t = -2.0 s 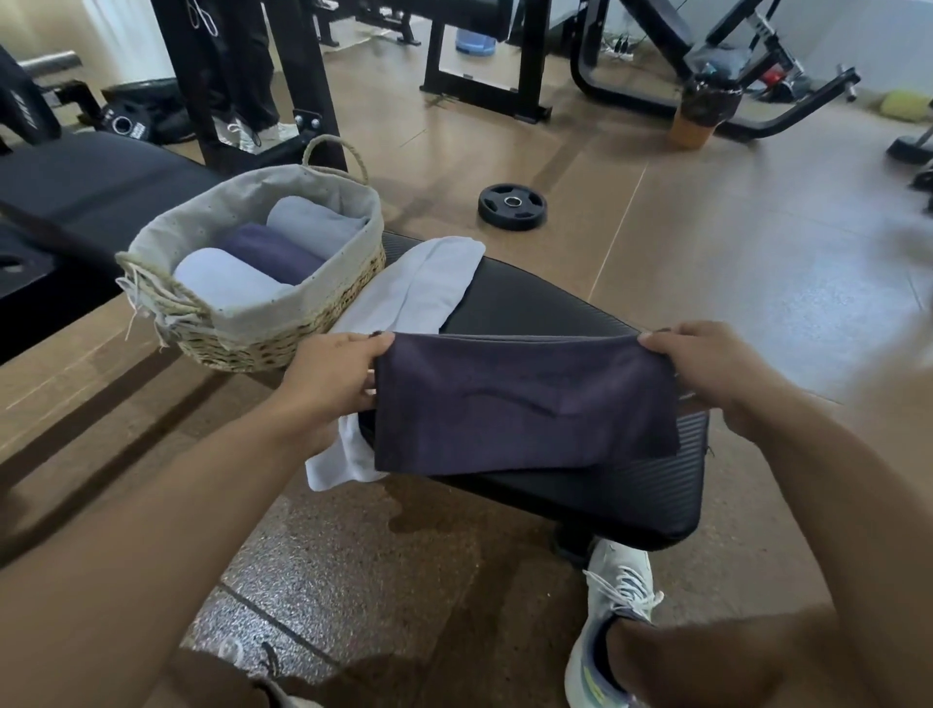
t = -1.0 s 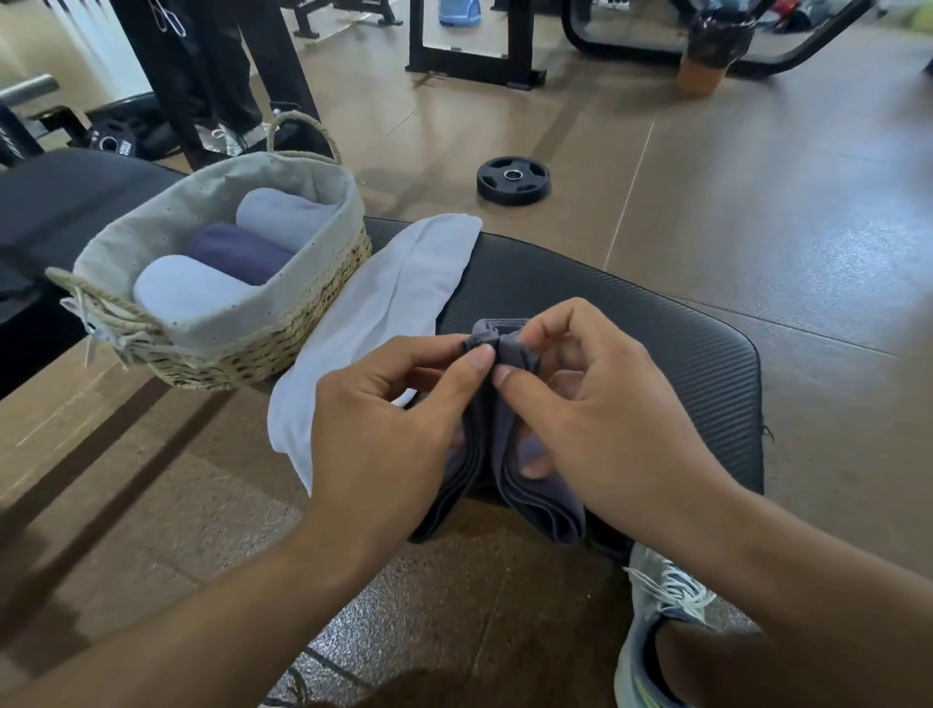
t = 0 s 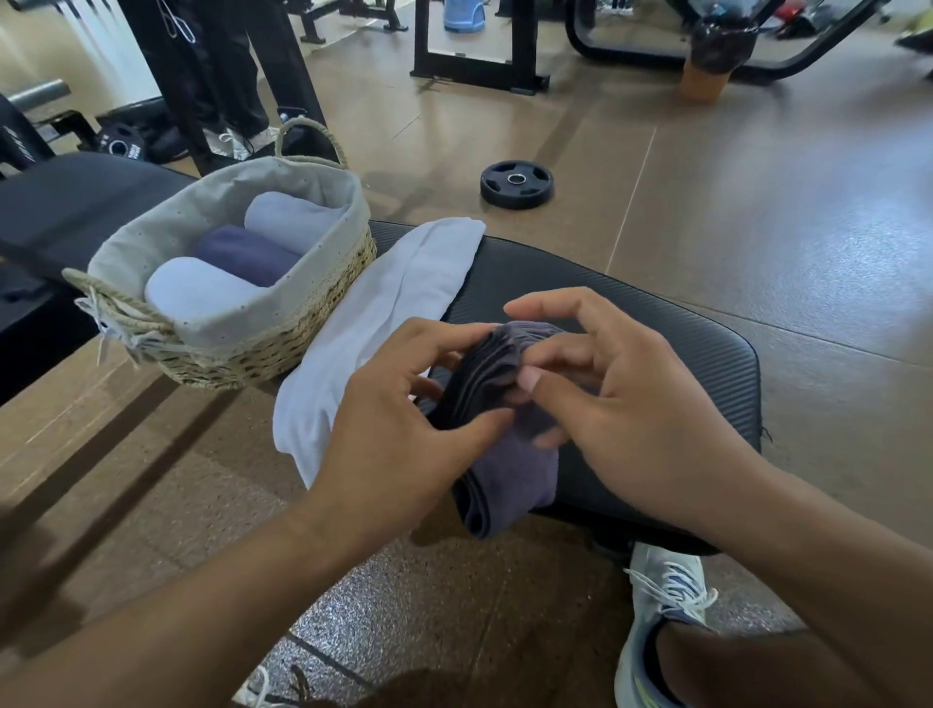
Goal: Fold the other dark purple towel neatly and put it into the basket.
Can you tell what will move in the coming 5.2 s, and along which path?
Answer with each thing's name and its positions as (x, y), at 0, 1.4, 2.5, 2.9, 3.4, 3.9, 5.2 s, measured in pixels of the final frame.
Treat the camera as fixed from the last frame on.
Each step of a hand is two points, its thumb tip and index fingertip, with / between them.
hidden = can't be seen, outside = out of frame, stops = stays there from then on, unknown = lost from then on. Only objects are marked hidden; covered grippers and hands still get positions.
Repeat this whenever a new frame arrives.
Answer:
dark purple towel: (506, 435) (543, 406) (546, 410) (529, 411) (531, 412) (531, 403) (546, 438)
left hand: (507, 405)/(500, 329) (497, 423)/(494, 389) (474, 386)/(458, 356) (533, 486)/(514, 361) (512, 492)/(499, 387) (492, 374)/(468, 407) (518, 443)/(494, 402)
right hand: (520, 376)/(503, 320) (605, 365)/(621, 332) (581, 347)/(567, 320) (521, 414)/(517, 344) (512, 492)/(521, 364) (559, 425)/(569, 413) (540, 471)/(511, 362)

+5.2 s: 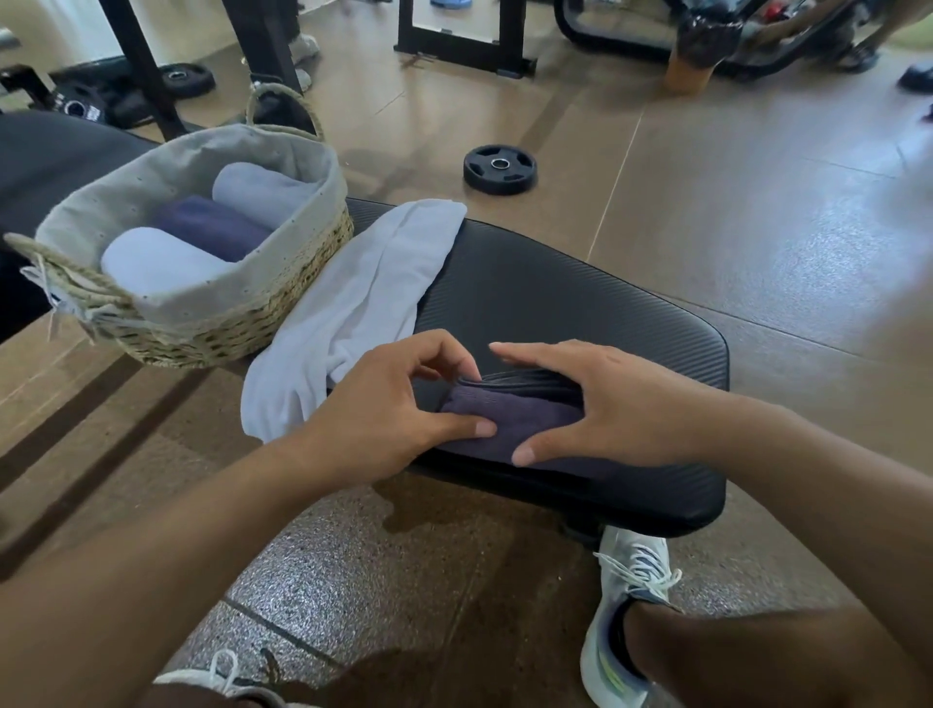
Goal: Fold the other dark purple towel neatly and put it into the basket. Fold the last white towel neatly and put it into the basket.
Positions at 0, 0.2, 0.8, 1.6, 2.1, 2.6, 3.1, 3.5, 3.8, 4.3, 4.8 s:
dark purple towel: (522, 423) (508, 410) (418, 376) (159, 212) (187, 239) (182, 246) (178, 229) stops
white towel: (354, 312) (354, 312) (354, 312) (354, 312) (354, 312) (354, 312) (374, 345) (473, 416) (490, 410) (499, 406) (496, 400)
left hand: (493, 427)/(471, 386) (479, 383)/(455, 370) (360, 278)/(365, 285) (33, 249)/outside (63, 278)/outside (4, 203)/outside (330, 337)/(332, 316) (423, 426)/(407, 379) (396, 403)/(392, 385) (463, 431)/(441, 414) (374, 358)/(405, 352)
right hand: (514, 455)/(489, 346) (504, 421)/(485, 362) (434, 367)/(405, 331) (169, 178)/(170, 185) (153, 234)/(146, 204) (98, 191)/(121, 214) (413, 373)/(418, 361) (526, 379)/(519, 366) (574, 373)/(526, 343) (544, 374)/(538, 360) (557, 284)/(571, 305)

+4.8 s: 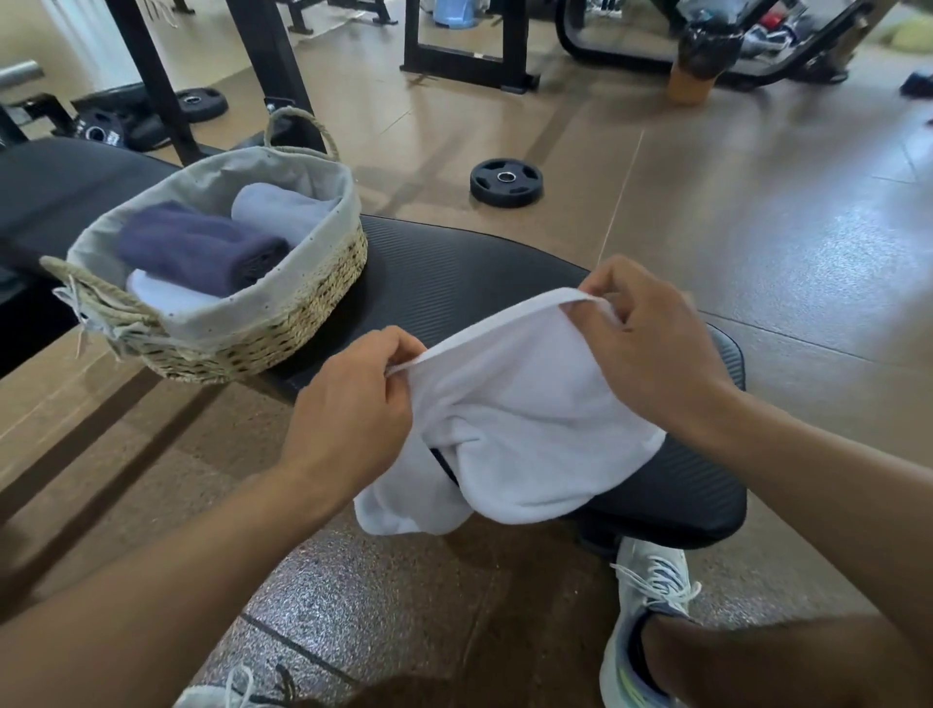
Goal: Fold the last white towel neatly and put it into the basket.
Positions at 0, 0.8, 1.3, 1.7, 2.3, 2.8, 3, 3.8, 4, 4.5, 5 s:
white towel: (513, 412) (524, 393) (523, 352) (505, 418) (515, 420) (505, 415) (505, 417) (512, 431) stops
left hand: (392, 371)/(421, 365) (407, 324)/(413, 356) (320, 285)/(344, 280) (439, 332)/(439, 362) (498, 383)/(489, 406) (479, 363)/(475, 388) (475, 363)/(472, 384) (476, 384)/(493, 385) (483, 393)/(496, 393) (514, 397)/(498, 398) (490, 379)/(485, 389)
right hand: (571, 296)/(585, 316) (592, 360)/(626, 363) (662, 229)/(652, 221) (552, 392)/(517, 366) (530, 427)/(538, 391) (519, 381)/(484, 374) (507, 435)/(479, 404) (509, 374)/(516, 384) (501, 376)/(505, 388) (505, 384)/(498, 398) (505, 386)/(513, 396)

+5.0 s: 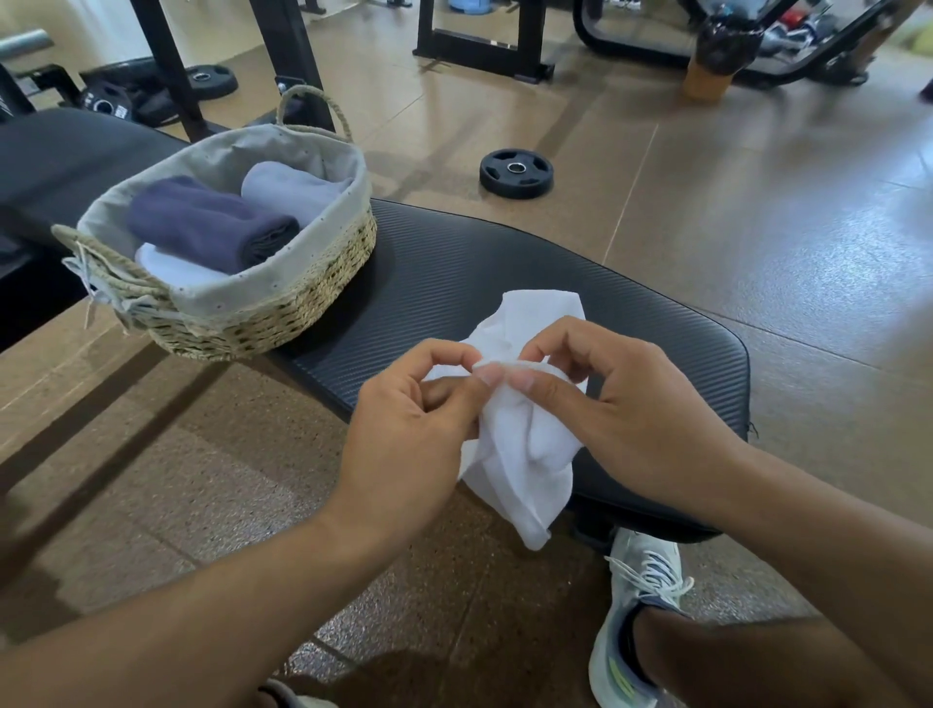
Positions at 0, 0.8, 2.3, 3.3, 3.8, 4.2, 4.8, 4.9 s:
white towel: (522, 420) (409, 451) (542, 428) (495, 497) (521, 494) (523, 501) (506, 474) (506, 471)
left hand: (499, 364)/(494, 374) (266, 265)/(258, 274) (401, 329)/(386, 341) (508, 405)/(522, 414) (516, 410)/(543, 410) (546, 445)/(552, 422) (488, 390)/(498, 397) (482, 382)/(486, 388)
right hand: (514, 371)/(521, 382) (513, 473)/(594, 475) (668, 360)/(685, 387) (519, 454)/(514, 455) (540, 431)/(552, 433) (540, 442)/(553, 434) (587, 421)/(617, 404) (584, 439)/(588, 398)

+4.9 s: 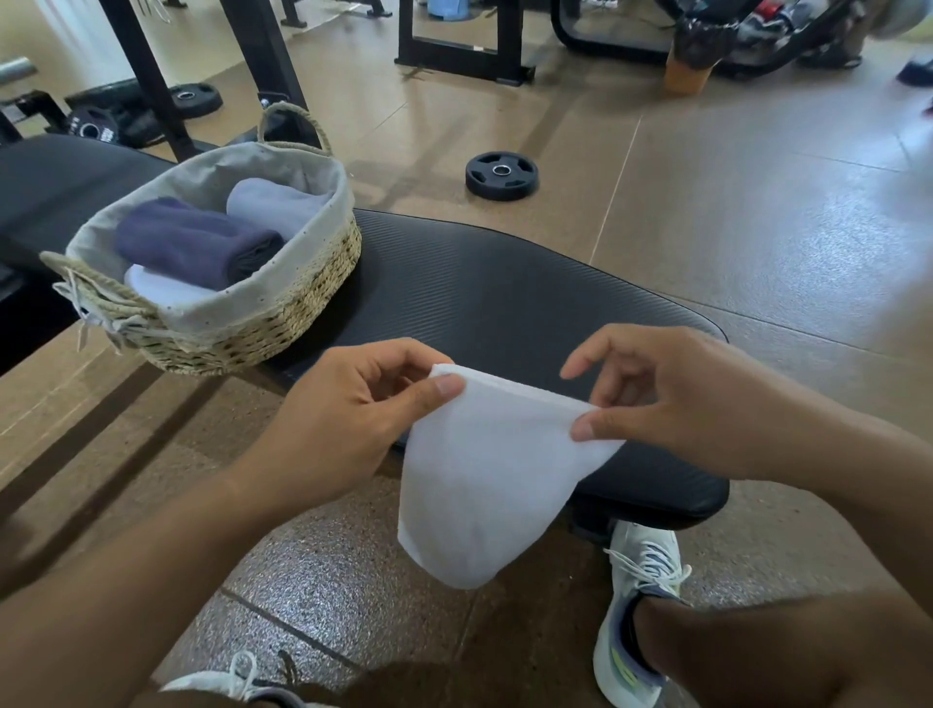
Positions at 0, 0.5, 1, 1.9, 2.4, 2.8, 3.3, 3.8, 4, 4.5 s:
white towel: (488, 467) (457, 560) (442, 579) (518, 438) (514, 403) (503, 411) stops
left hand: (461, 383)/(466, 388) (495, 440)/(453, 465) (465, 554)/(499, 499) (368, 322)/(344, 301) (372, 324)/(366, 308) (361, 356)/(364, 348) (366, 353)/(362, 354) (362, 352)/(360, 354) stops
right hand: (562, 433)/(565, 394) (473, 634)/(462, 576) (486, 569)/(461, 501) (565, 380)/(545, 384) (625, 360)/(607, 340) (613, 361)/(617, 349) (614, 372)/(637, 359) (617, 360)/(608, 346) (612, 359)/(609, 360) (615, 364)/(604, 346)

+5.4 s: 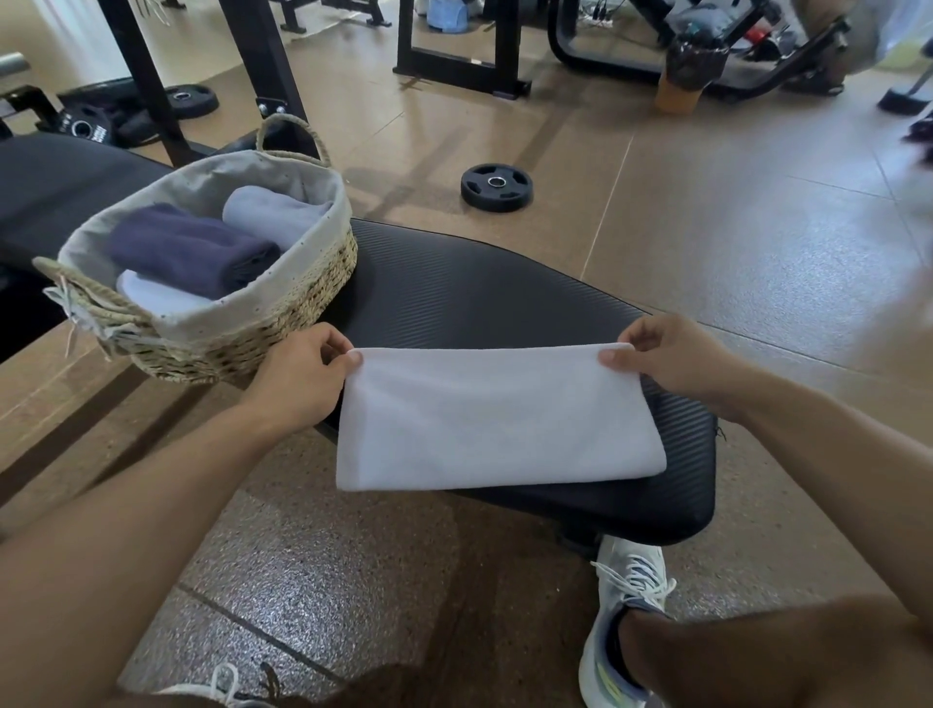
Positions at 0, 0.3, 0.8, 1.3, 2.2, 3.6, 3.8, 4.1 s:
white towel: (497, 418) (497, 418) (502, 402) (505, 391) (470, 460) (474, 482) (474, 475) (490, 429)
left hand: (357, 350)/(353, 360) (363, 351)/(353, 352) (370, 353)/(349, 342) (373, 316)/(350, 329) (462, 343)/(431, 334) (483, 438)/(451, 406) (483, 423)/(451, 395) (457, 352)/(437, 353)
right hand: (596, 354)/(616, 359) (592, 357)/(606, 353) (611, 348)/(631, 347) (630, 311)/(640, 325) (460, 362)/(480, 338) (526, 476)/(483, 404) (541, 498)/(521, 426) (550, 393)/(541, 358)

